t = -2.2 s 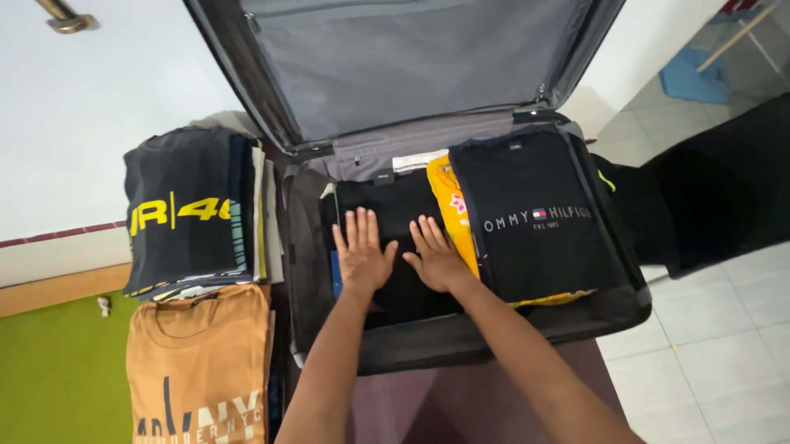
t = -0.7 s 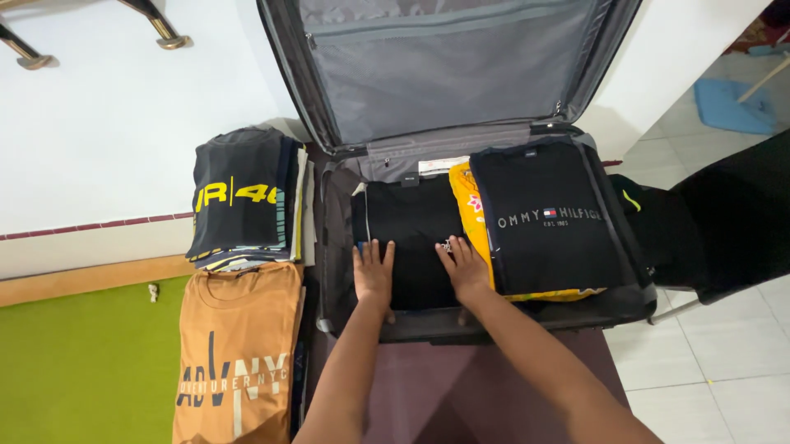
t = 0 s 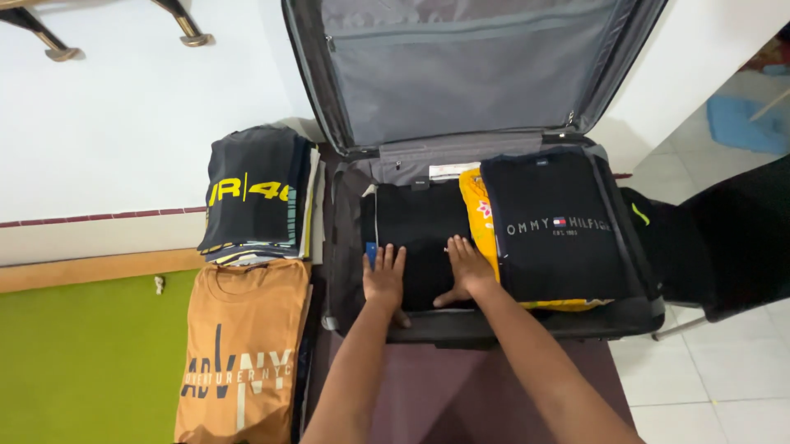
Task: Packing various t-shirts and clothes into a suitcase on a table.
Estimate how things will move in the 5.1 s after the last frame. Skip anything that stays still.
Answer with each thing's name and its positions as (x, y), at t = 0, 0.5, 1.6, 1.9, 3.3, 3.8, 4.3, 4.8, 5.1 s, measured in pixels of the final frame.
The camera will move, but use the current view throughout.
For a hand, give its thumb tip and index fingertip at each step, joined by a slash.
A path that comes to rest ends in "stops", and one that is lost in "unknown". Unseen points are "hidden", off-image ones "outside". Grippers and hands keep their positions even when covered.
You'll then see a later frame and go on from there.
orange printed t-shirt: (244, 354) (244, 354) (244, 354) (244, 354) (239, 353) (235, 344) (209, 352) (222, 338) (225, 352)
left hand: (403, 329)/(402, 246) (395, 300)/(396, 292) (402, 340)/(392, 338) (377, 365)/(372, 343) (256, 436)/(235, 408) (224, 414)/(224, 399) (154, 413)/(129, 423) (117, 386)/(209, 353) (175, 372)/(212, 358)
right hand: (439, 310)/(450, 240) (460, 313)/(464, 283) (438, 310)/(452, 327) (439, 307)/(452, 320) (252, 438)/(259, 420) (241, 407)/(246, 398) (234, 387)/(242, 373) (238, 386)/(250, 377) (252, 378)/(263, 370)

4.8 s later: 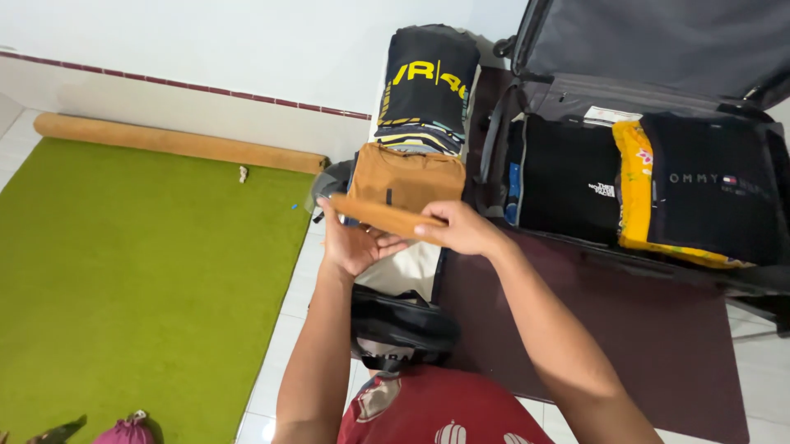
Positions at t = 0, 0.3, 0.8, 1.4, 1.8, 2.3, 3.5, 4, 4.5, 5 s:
orange printed t-shirt: (402, 191) (397, 204) (390, 203) (388, 216) (390, 217) (394, 222) (456, 157) (600, 130) (596, 156) (574, 160)
left hand: (320, 199)/(385, 203) (360, 206)/(383, 208) (348, 204)/(370, 205) (355, 214)/(352, 202) (355, 186)/(356, 200) (366, 178)/(373, 182) (412, 121)/(420, 99) (555, 103)/(555, 72) (554, 138)/(553, 114) (541, 126)/(541, 106)
right hand: (418, 230)/(422, 229) (433, 227)/(429, 230) (438, 221)/(432, 231) (433, 214)/(435, 212) (436, 200)/(432, 203) (443, 191)/(439, 194) (519, 145)/(517, 127) (662, 119)/(658, 100) (641, 149)/(637, 134) (614, 137)/(611, 128)

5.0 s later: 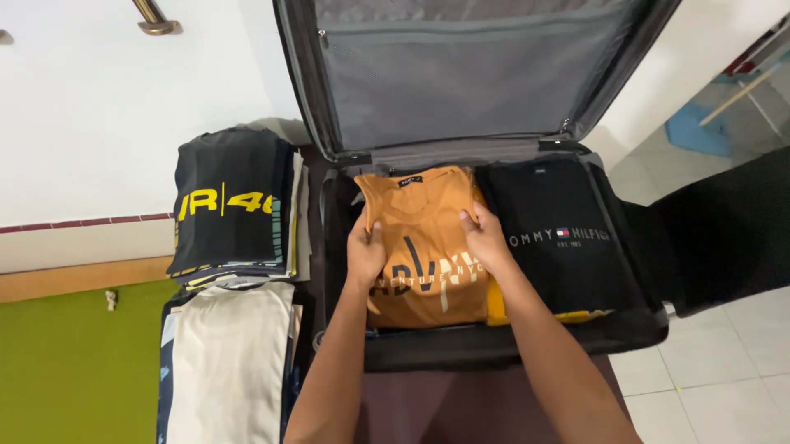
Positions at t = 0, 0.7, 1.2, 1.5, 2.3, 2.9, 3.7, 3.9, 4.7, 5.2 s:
left hand: (380, 222)/(375, 198) (380, 245)/(357, 233) (395, 286)/(380, 282) (392, 295)/(377, 295) (391, 311)/(382, 309) (420, 270)/(412, 241) (428, 275)/(395, 219) (427, 239)/(395, 214) (425, 230)/(384, 188) (420, 218)/(388, 188)
right hand: (460, 212)/(457, 200) (451, 258)/(469, 248) (458, 284)/(463, 273) (461, 289)/(467, 272) (468, 304)/(481, 280) (427, 264)/(432, 236) (430, 216)/(444, 195) (426, 222)/(440, 192) (427, 217)/(435, 188) (430, 212)/(445, 187)

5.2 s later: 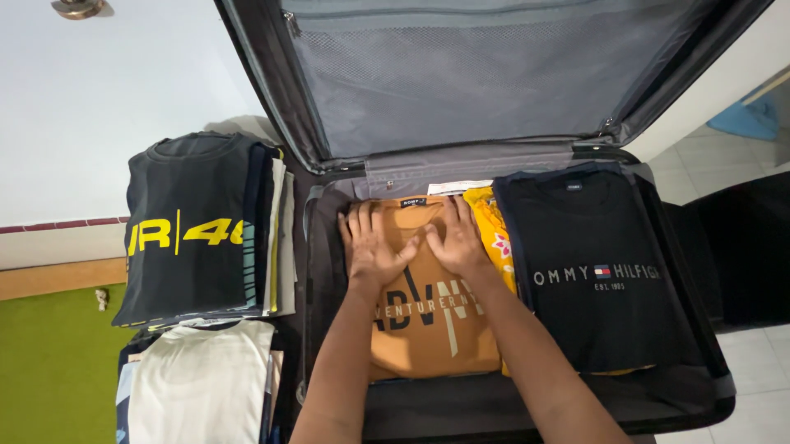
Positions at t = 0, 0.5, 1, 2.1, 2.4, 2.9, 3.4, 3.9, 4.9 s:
left hand: (417, 239)/(378, 201) (409, 241)/(389, 209) (408, 243)/(382, 209) (405, 284)/(393, 250) (429, 314)/(384, 265) (415, 379)/(384, 287) (421, 415)/(408, 297) (392, 400)/(379, 290) (379, 405)/(370, 388)
right hand: (430, 227)/(449, 196) (415, 232)/(418, 202) (428, 232)/(445, 206) (421, 274)/(413, 246) (424, 291)/(437, 254) (427, 356)/(431, 286) (432, 395)/(420, 300) (462, 387)/(437, 295) (448, 399)/(475, 365)

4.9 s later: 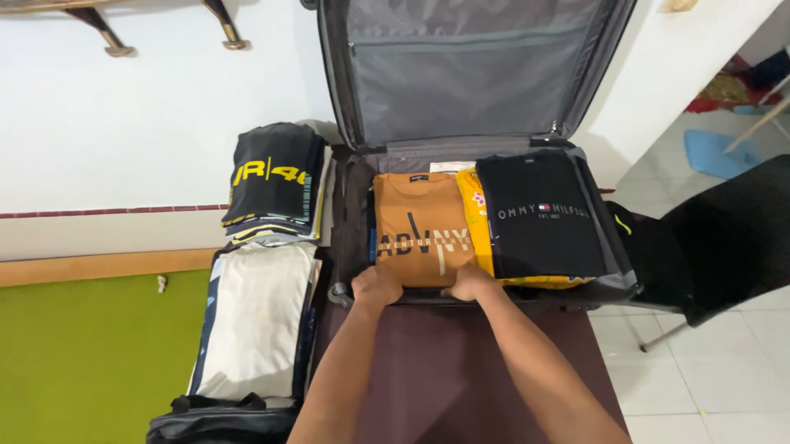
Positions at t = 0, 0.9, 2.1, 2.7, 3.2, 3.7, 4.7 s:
folded white t-shirt: (259, 321) (259, 321) (291, 296) (291, 297) (299, 283) (289, 281) (308, 299)
left hand: (393, 284)/(387, 280) (403, 291)/(396, 300) (264, 388)/(251, 367) (258, 392)/(247, 359) (249, 344)/(247, 341) (231, 348)/(231, 343) (254, 305)/(241, 310)
right hand: (442, 294)/(463, 277) (412, 272)/(419, 286) (265, 382)/(278, 361) (261, 377)/(266, 366) (296, 306)/(319, 309) (286, 296)/(283, 309) (290, 295)/(293, 299)

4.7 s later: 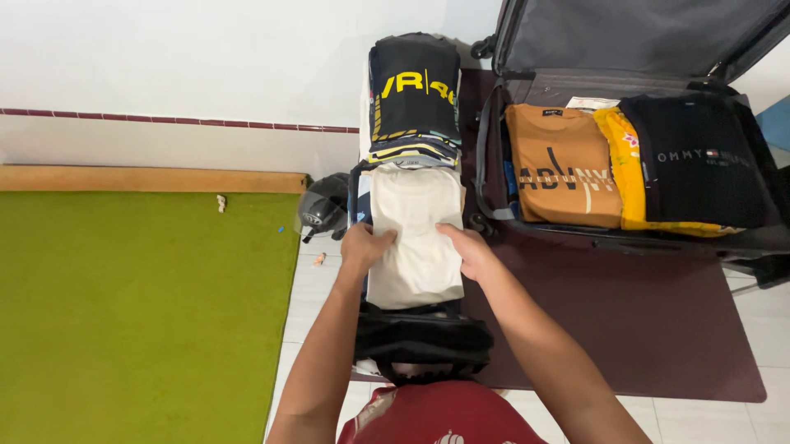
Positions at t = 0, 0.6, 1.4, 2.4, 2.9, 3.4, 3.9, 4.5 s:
folded white t-shirt: (415, 237) (415, 238) (432, 222) (685, 193) (757, 155) (696, 138) (718, 133) (720, 146)
left hand: (395, 233)/(373, 237) (389, 222)/(387, 225) (401, 192)/(408, 180) (654, 156)/(647, 144) (725, 120)/(713, 109) (659, 133)/(648, 137) (691, 152)/(667, 163) (704, 183)/(678, 187)
right hand: (437, 226)/(431, 231) (443, 220)/(434, 225) (465, 196)/(454, 194) (734, 172)/(708, 166) outside/(777, 131) (738, 143)/(717, 150) (751, 153)/(754, 141) (746, 188)/(738, 180)

